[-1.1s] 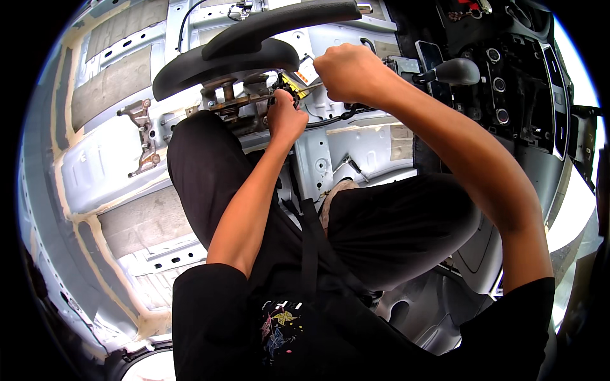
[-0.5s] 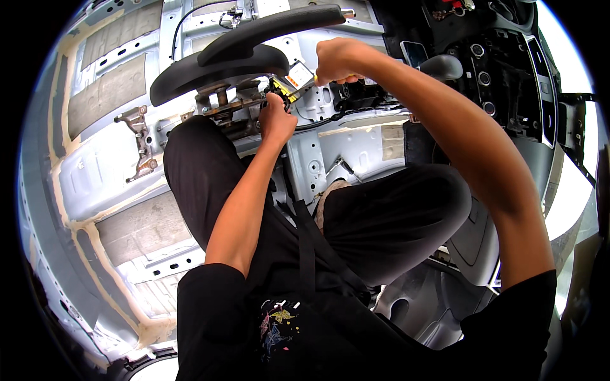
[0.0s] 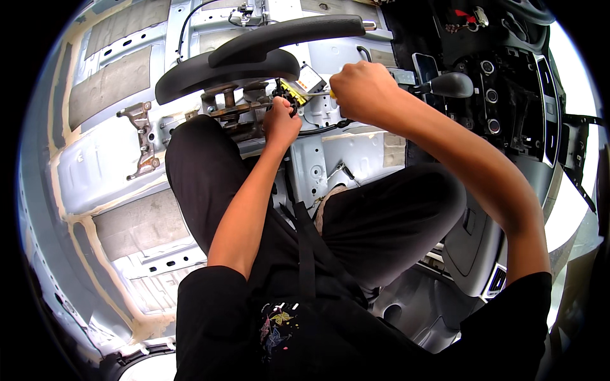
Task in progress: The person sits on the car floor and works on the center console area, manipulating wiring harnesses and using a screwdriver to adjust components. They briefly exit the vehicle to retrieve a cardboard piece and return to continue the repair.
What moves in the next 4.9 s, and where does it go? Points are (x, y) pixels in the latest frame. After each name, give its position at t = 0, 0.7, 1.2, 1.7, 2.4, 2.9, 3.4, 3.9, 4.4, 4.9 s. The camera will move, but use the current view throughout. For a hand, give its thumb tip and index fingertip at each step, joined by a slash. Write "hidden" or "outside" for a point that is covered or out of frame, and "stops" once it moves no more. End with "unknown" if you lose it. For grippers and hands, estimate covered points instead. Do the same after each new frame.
yellow-handled screwdriver: (330, 93) (313, 99) (322, 91) (311, 94) (361, 137) (334, 156) (331, 156) (336, 149) (338, 127) (336, 147)
silver control module with yellow connectors: (305, 82) (303, 82) (304, 81) (299, 82) (303, 80) (294, 75) (296, 77) stops
left hand: (296, 113)/(285, 105) (296, 114)/(287, 108) (293, 118)/(284, 107) (295, 116)/(283, 108) (295, 109)/(287, 102) (277, 105)/(280, 102) (270, 102)/(278, 98) (276, 102)/(281, 99) (287, 101)/(287, 100) (288, 102)/(287, 102)
right hand: (350, 100)/(348, 95) (340, 111)/(337, 108) (339, 90)/(339, 83) (329, 99)/(329, 94) (368, 148)/(366, 134) (339, 167)/(339, 153) (334, 168)/(333, 155) (338, 162)/(341, 150) (340, 141)/(343, 129) (339, 159)/(342, 146)

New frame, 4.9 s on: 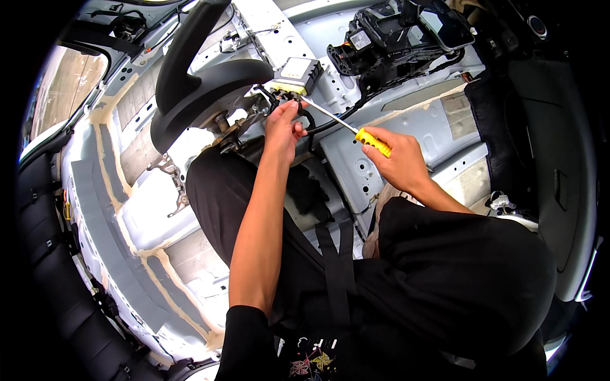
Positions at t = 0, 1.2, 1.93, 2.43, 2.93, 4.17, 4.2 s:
yellow-handled screwdriver: (358, 133) (334, 145) (304, 168) (292, 114) stops
left hand: (294, 103)/(298, 103) (286, 103)/(302, 105) (285, 119)/(299, 117) (289, 136)/(289, 120) (290, 132)/(291, 118) (286, 128)/(288, 115) (285, 128)/(288, 115)
right hand: (366, 146)/(367, 129) (339, 158)/(344, 144) (298, 82)/(300, 82) (301, 82)/(302, 83) (303, 83)/(302, 83) stops

